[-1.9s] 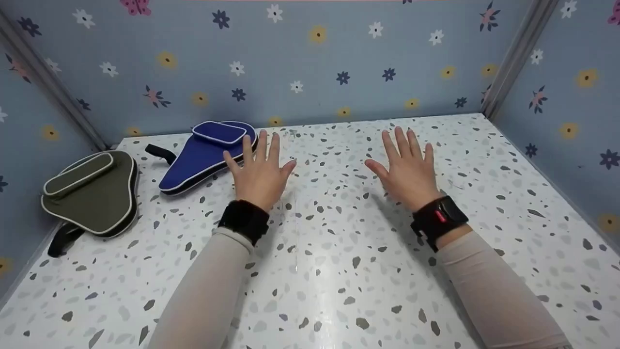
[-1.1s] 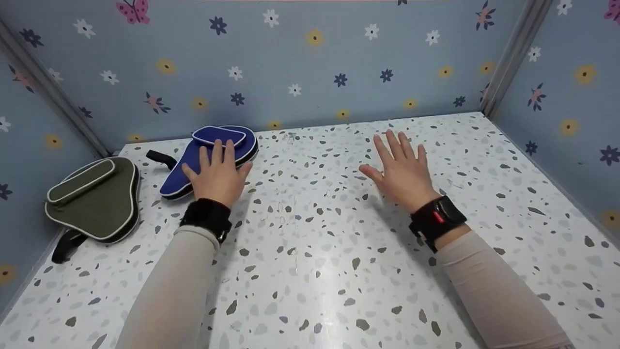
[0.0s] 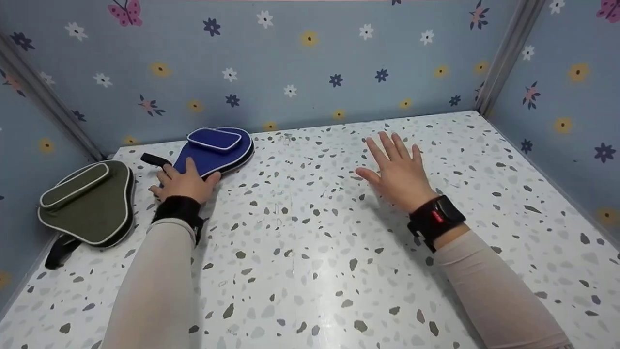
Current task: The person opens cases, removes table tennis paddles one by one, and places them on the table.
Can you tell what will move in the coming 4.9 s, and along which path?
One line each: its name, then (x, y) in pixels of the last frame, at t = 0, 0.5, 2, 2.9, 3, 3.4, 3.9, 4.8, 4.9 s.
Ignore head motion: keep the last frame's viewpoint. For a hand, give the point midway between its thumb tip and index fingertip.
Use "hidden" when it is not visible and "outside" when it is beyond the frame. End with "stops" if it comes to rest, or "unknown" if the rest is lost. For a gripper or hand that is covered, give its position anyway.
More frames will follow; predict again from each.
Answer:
blue paddle case: (208, 157) (209, 157) (286, 163) (324, 170) (328, 172) (341, 179) (350, 191) stops
left hand: (196, 161) (195, 164) (265, 165) (299, 171) (302, 172) (317, 177) (323, 186) (338, 183) (337, 182)

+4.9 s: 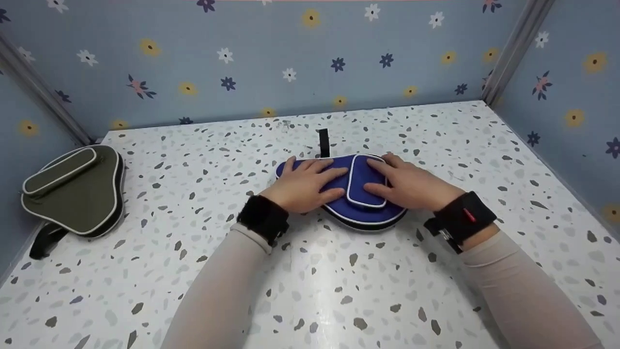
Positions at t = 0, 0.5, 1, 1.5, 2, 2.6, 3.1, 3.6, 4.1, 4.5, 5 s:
left hand: (338, 173) (339, 169) (361, 190) (351, 195) unknown
right hand: (359, 168) (358, 166) (359, 166) (385, 170) (390, 172) (401, 185) (402, 190) (401, 196) (403, 207) (405, 213) (402, 205)

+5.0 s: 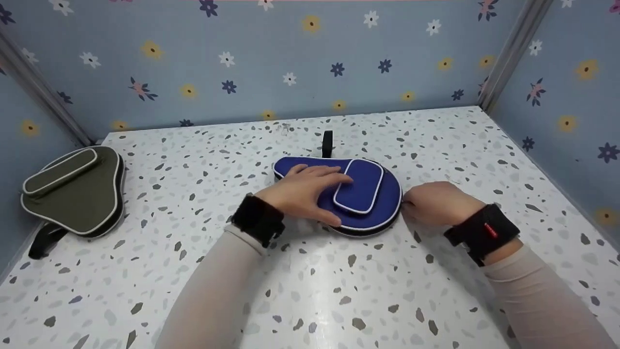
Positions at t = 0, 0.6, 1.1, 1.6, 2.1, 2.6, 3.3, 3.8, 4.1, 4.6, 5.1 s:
blue paddle case: (347, 191) (345, 186) (345, 186) (345, 186) (345, 186) (341, 183) stops
right hand: (400, 207) (400, 193) (400, 198) (399, 205) (398, 207) (390, 207) (396, 187) (396, 189) (395, 194) (389, 200) (385, 207)

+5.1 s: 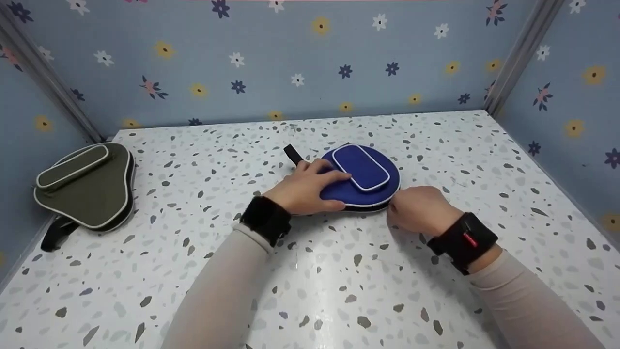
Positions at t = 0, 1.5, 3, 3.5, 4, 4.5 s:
right hand: (391, 208) (401, 189) (385, 202) (371, 198) (370, 209) (372, 202)

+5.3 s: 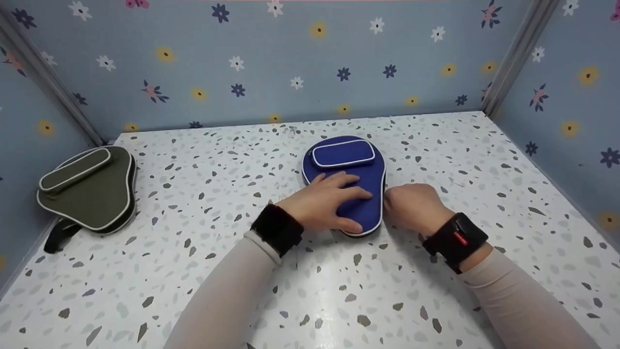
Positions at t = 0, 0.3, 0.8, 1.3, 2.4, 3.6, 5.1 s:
right hand: (383, 202) (382, 207) (384, 216) (384, 217) (388, 202) (394, 215) (370, 241)

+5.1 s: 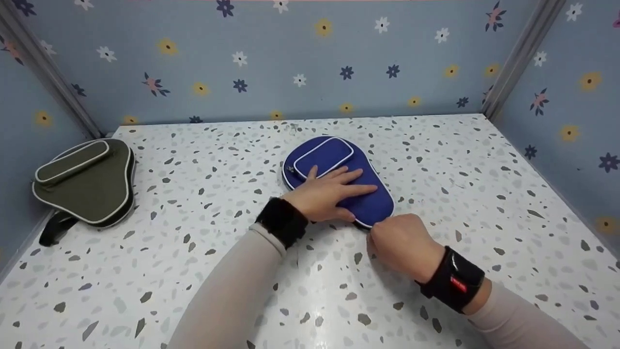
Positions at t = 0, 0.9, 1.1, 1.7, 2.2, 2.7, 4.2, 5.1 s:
blue paddle case: (337, 177) (336, 177) (336, 177) (319, 178) (316, 177) (323, 175) (305, 183) (294, 183)
left hand: (358, 199) (360, 198) (362, 195) (351, 183) (335, 179) (343, 173) (286, 161) (256, 153)
right hand: (371, 240) (349, 234) (356, 232) (391, 193) (378, 173) (382, 169) (340, 176) (327, 192)

